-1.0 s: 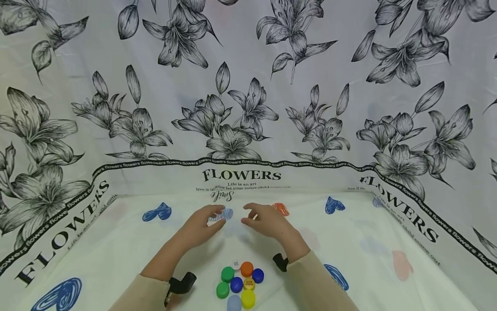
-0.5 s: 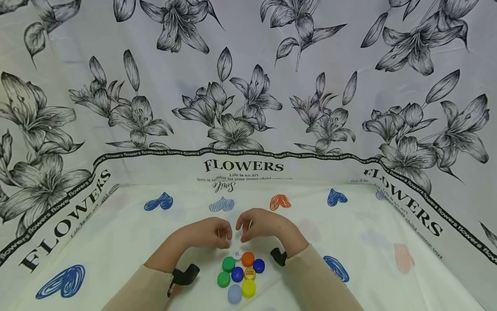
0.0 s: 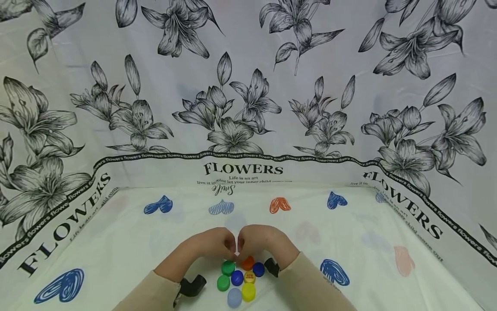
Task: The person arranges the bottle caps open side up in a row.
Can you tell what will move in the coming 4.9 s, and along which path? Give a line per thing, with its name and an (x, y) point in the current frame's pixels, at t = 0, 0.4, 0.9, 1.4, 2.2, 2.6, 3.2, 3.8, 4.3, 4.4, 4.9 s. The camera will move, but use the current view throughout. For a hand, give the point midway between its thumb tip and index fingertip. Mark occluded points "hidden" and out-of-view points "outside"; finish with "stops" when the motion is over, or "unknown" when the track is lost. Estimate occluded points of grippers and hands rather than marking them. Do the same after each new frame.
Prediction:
small white bottle cap: (235, 256) (234, 255) (235, 243) (235, 236) (236, 238) (235, 234) (234, 234) hidden hidden hidden hidden
left hand: (229, 259) (227, 259) (227, 248) (227, 238) (228, 236) (228, 235) (226, 233) (236, 247) (236, 266) (236, 267) (234, 262)
right hand: (234, 261) (233, 261) (232, 249) (232, 236) (235, 235) (233, 236) (234, 236) (244, 253) (244, 269) (244, 269) (244, 260)

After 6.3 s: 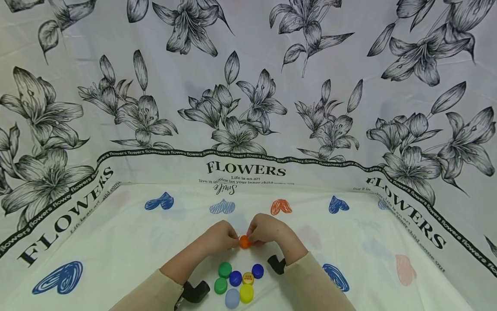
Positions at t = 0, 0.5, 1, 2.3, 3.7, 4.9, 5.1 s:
orange bottle cap: (245, 242) (246, 236) stops
dark blue bottle cap: (257, 270) (257, 270) (257, 270) (260, 272) (265, 252) (263, 237) (263, 236)
left hand: (234, 249) (237, 248) (238, 249) (253, 277) (257, 255) stops
right hand: (244, 242) (245, 238) (245, 237) (258, 278) (262, 246) (261, 240) (261, 237)

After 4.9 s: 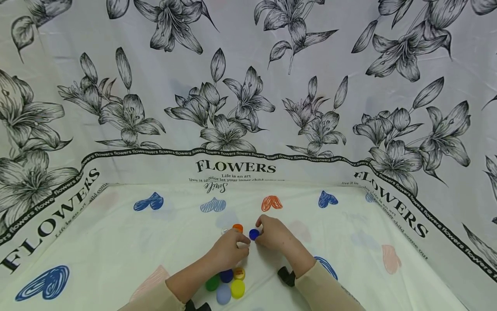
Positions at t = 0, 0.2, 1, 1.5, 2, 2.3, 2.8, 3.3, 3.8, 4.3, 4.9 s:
green bottle cap: (215, 270) (215, 270) (215, 270) (215, 270) (222, 267) (226, 266) (243, 266) (252, 261) (260, 256) (265, 250) (267, 241)
small golden bottle cap: (239, 273) (239, 273) (239, 273) (239, 273) (239, 273) (239, 273) (251, 274) (263, 275) (271, 270) (274, 266) (274, 266)
dark blue bottle cap: (226, 276) (226, 276) (226, 276) (226, 276) (226, 276) (229, 279) (240, 286) stops
left hand: (244, 250) (246, 251) (248, 254) (244, 257) (223, 270) (217, 273) (238, 271) (250, 272) (257, 263) (261, 258) (259, 245)
right hand: (251, 236) (251, 234) (247, 233) (246, 234) (245, 269) (241, 274) (249, 278) (252, 270) (258, 265) (266, 259) (267, 250)

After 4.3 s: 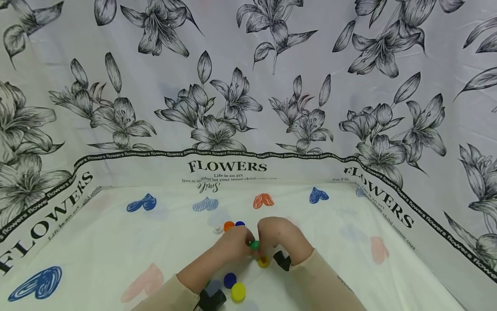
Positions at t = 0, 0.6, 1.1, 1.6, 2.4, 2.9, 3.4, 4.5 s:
green bottle cap: (255, 245) (256, 236) (259, 236) (258, 233) (250, 226) stops
small golden bottle cap: (263, 261) (263, 261) (263, 261) (263, 261) (263, 261) (263, 261) (257, 256) (266, 234)
left hand: (250, 253) (249, 241) (250, 242) (253, 245) (252, 249) (251, 263) (256, 265) (260, 243)
right hand: (256, 254) (257, 245) (258, 241) (258, 242) (251, 235) (265, 252) (262, 262) (263, 235)

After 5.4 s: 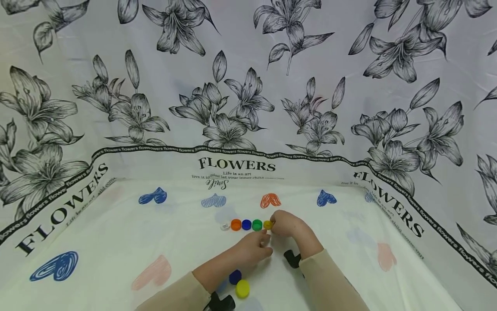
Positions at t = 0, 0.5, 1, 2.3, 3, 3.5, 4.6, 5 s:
green bottle cap: hidden (207, 274) (208, 271) (220, 256) (222, 246) (223, 237) stops
left hand: (268, 246) (226, 250) unknown
right hand: (268, 229) (250, 234) (209, 278) (219, 260) (223, 249) (223, 246) (235, 274) (234, 279)

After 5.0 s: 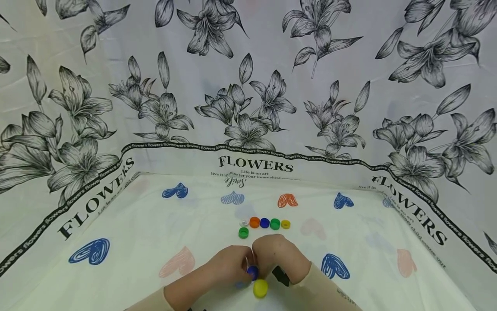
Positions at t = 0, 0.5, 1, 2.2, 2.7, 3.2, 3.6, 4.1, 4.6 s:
dark blue bottle cap: (252, 273) (254, 265) (254, 253) (255, 234) stops
pale blue bottle cap: (240, 279) (240, 279) (240, 279) (240, 279) (239, 278) (263, 266) (271, 264) (274, 250) (274, 240)
left hand: (248, 274) (248, 270) (247, 254) (249, 251) (234, 276) (249, 269) (259, 268) (263, 255) (264, 246)
right hand: (255, 274) (253, 270) (252, 256) (254, 238) (256, 255) (261, 271) (267, 268) (268, 255) (268, 238)

